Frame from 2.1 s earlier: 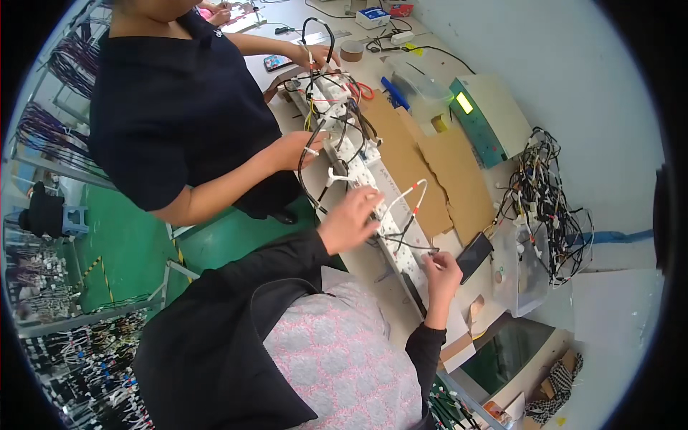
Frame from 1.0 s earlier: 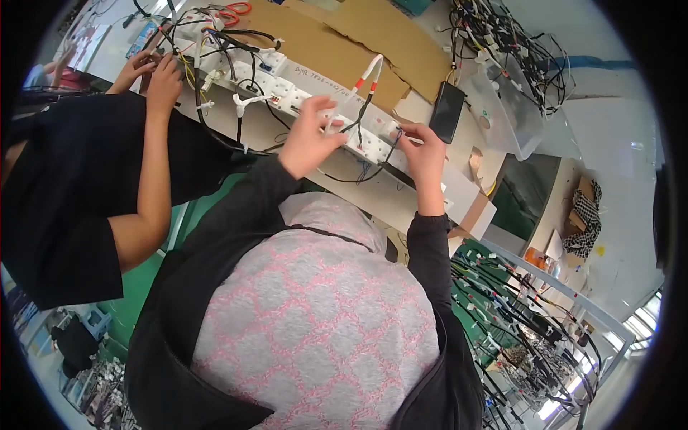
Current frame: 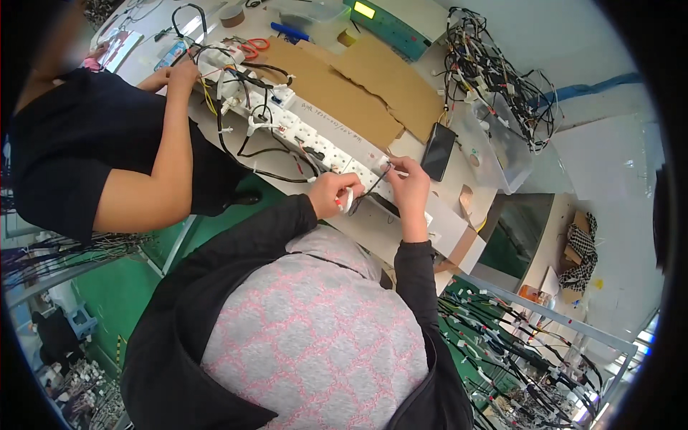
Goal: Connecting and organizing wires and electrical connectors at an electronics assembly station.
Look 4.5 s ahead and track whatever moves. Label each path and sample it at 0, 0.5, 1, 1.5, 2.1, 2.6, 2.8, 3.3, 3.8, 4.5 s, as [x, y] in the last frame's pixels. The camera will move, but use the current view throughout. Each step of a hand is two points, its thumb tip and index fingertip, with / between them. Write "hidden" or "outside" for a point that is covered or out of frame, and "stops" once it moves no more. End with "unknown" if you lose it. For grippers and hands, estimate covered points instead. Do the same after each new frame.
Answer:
wire harness with red-banded white sleeve: [345, 200] [347, 203] [318, 169] [304, 154] [295, 149] [316, 175] [356, 191] [369, 155] [299, 209] [310, 225]
left hand: [358, 193]/[354, 194] [359, 192]/[353, 193] [328, 178]/[317, 150] [309, 173]/[291, 131] [295, 165]/[266, 126] [309, 184]/[288, 147] [350, 191]/[349, 155] [372, 162]/[360, 165] [314, 201]/[329, 187] [345, 192]/[334, 185]

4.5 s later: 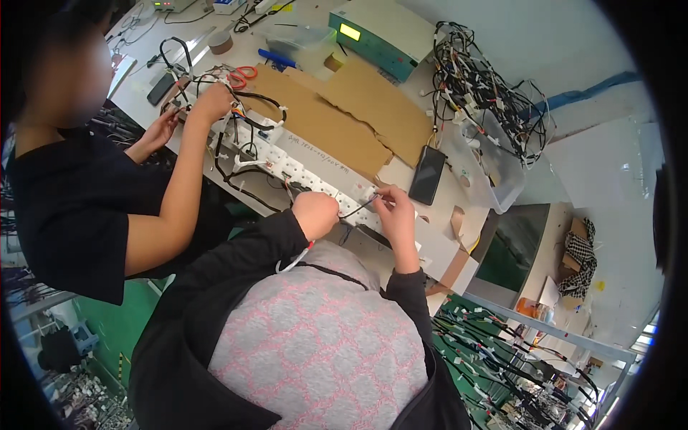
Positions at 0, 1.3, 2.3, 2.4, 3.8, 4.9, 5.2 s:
wire harness with red-banded white sleeve: [301, 254] [302, 261] [301, 267] [297, 266] [268, 221] [301, 168] [300, 169]
left hand: [334, 220]/[323, 214] [333, 220]/[328, 219] [327, 218]/[333, 211] [327, 219]/[335, 212] [304, 191]/[312, 181] [309, 163]/[294, 164] [307, 166]/[292, 167]
right hand: [375, 198]/[380, 193] [373, 197]/[379, 193] [376, 197]/[380, 190] [376, 198]/[381, 191] [415, 313]/[417, 310] [468, 392]/[468, 389] [463, 384]/[464, 381]

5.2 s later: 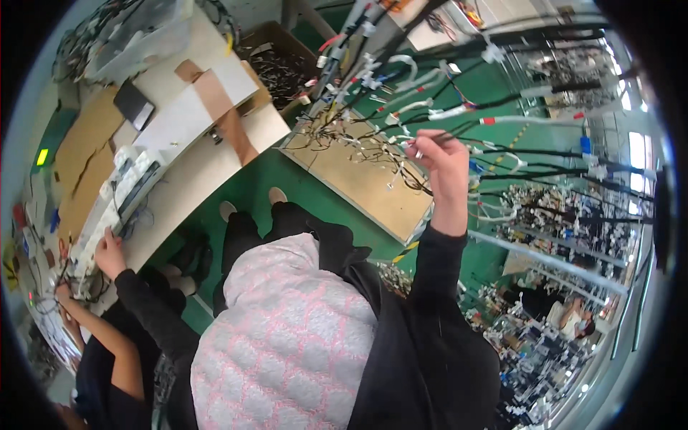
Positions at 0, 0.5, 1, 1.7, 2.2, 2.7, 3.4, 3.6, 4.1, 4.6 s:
wire harness with red-banded white sleeve: [111, 239] [119, 257] [121, 269] [142, 295] [101, 283] [107, 261] [121, 254] [123, 257] stops
black wire harness with white connectors and red bands: [487, 121] [300, 113] [318, 58] hidden hidden hidden hidden hidden hidden hidden
red tape roll: hidden hidden hidden hidden [156, 130] [149, 119] [90, 212] [91, 216] [96, 214] [79, 207]
left hand: [106, 235]/[111, 244] [125, 229]/[126, 232] [124, 232]/[125, 235] [117, 236]/[122, 239] [82, 238]/[88, 236] [88, 222]/[94, 218] [93, 218]/[89, 220] [93, 219]/[94, 218] [98, 219]/[100, 220] [91, 219]/[101, 213]
right hand: [421, 132]/[418, 126] [182, 157]/[193, 158] [200, 62]/[196, 67] [116, 219]/[118, 209] [131, 96]/[137, 87] [163, 114]/[165, 110] [96, 203]/[100, 204] [98, 203]/[99, 202] [108, 210]/[103, 199] [86, 192]/[90, 191]

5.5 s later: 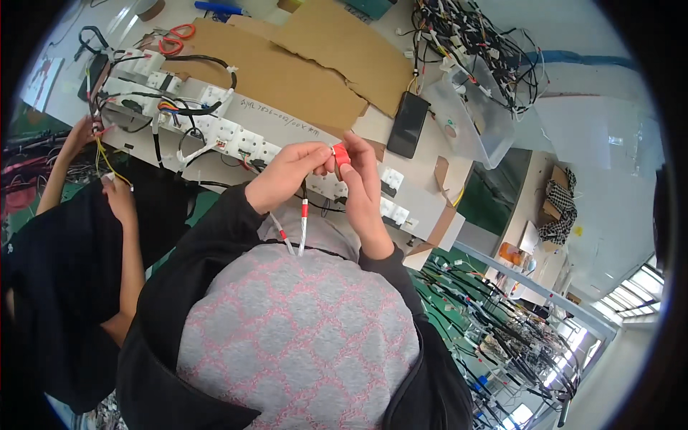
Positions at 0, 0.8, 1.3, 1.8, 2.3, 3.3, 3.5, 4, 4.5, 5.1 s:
wire harness with red-banded white sleeve: [303, 226] [284, 226] [282, 225] [282, 224] [275, 213] [271, 224] [267, 230] [307, 312] [247, 346] outside
red tape roll: [342, 157] [316, 145] [322, 175] [334, 156] [319, 158] [428, 134] stops
left hand: [328, 151]/[329, 172] [320, 168]/[306, 190] [315, 164]/[307, 183] [334, 162]/[322, 175] [323, 149]/[312, 169] [322, 142]/[295, 162] [312, 133]/[286, 158] outside/[210, 418] outside [167, 286]/[183, 290]
right hand: [342, 163]/[346, 136] [327, 148]/[314, 139] [340, 172]/[329, 148] [342, 164]/[339, 147] [327, 167]/[341, 145] [412, 246]/[416, 251] [406, 246]/[412, 250] [313, 226]/[307, 202] [179, 150]/[207, 97] outside

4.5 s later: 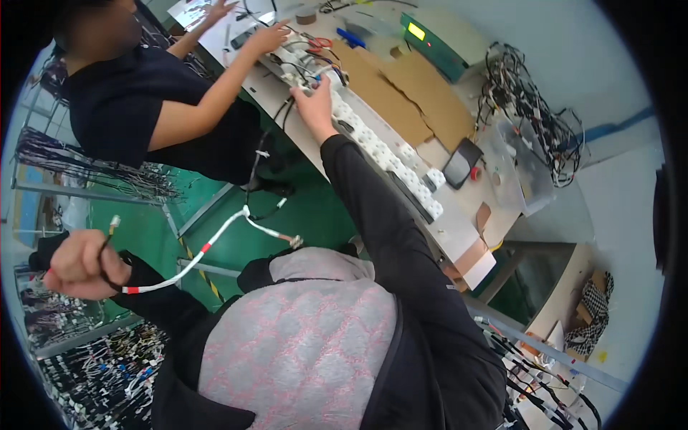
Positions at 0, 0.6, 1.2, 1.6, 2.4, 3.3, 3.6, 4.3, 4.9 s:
wire harness with red-banded white sleeve: [245, 212] [177, 94] [250, 251] [241, 258] [296, 252] [267, 262] [258, 248] [125, 253] [90, 271]
left hand: [56, 292]/[73, 279] [214, 174]/[221, 190] [241, 164]/[238, 172] [197, 82]/[211, 87] [246, 140]/[260, 151] [274, 248]/[264, 250] [246, 251]/[241, 257] [99, 253]/[106, 258] [84, 285]/[86, 281]
right hand: [285, 91]/[317, 74] [182, 31]/[184, 56] [195, 281]/[194, 266] [221, 288]/[218, 271] [279, 281]/[279, 275] [423, 241]/[430, 240] [438, 266]/[447, 261] [143, 257]/[137, 248] [98, 260]/[102, 257]

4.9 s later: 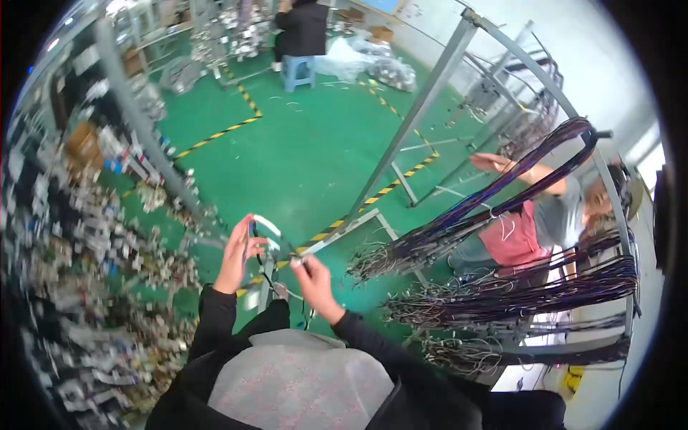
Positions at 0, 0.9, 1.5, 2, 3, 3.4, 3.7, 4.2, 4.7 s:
left hand: [247, 230]/[256, 213] [276, 145]/[277, 144] [179, 304]/[167, 302] [69, 390]/[63, 385] unknown
right hand: [291, 270]/[296, 277] [490, 152]/[490, 150] [212, 232]/[203, 196] unknown

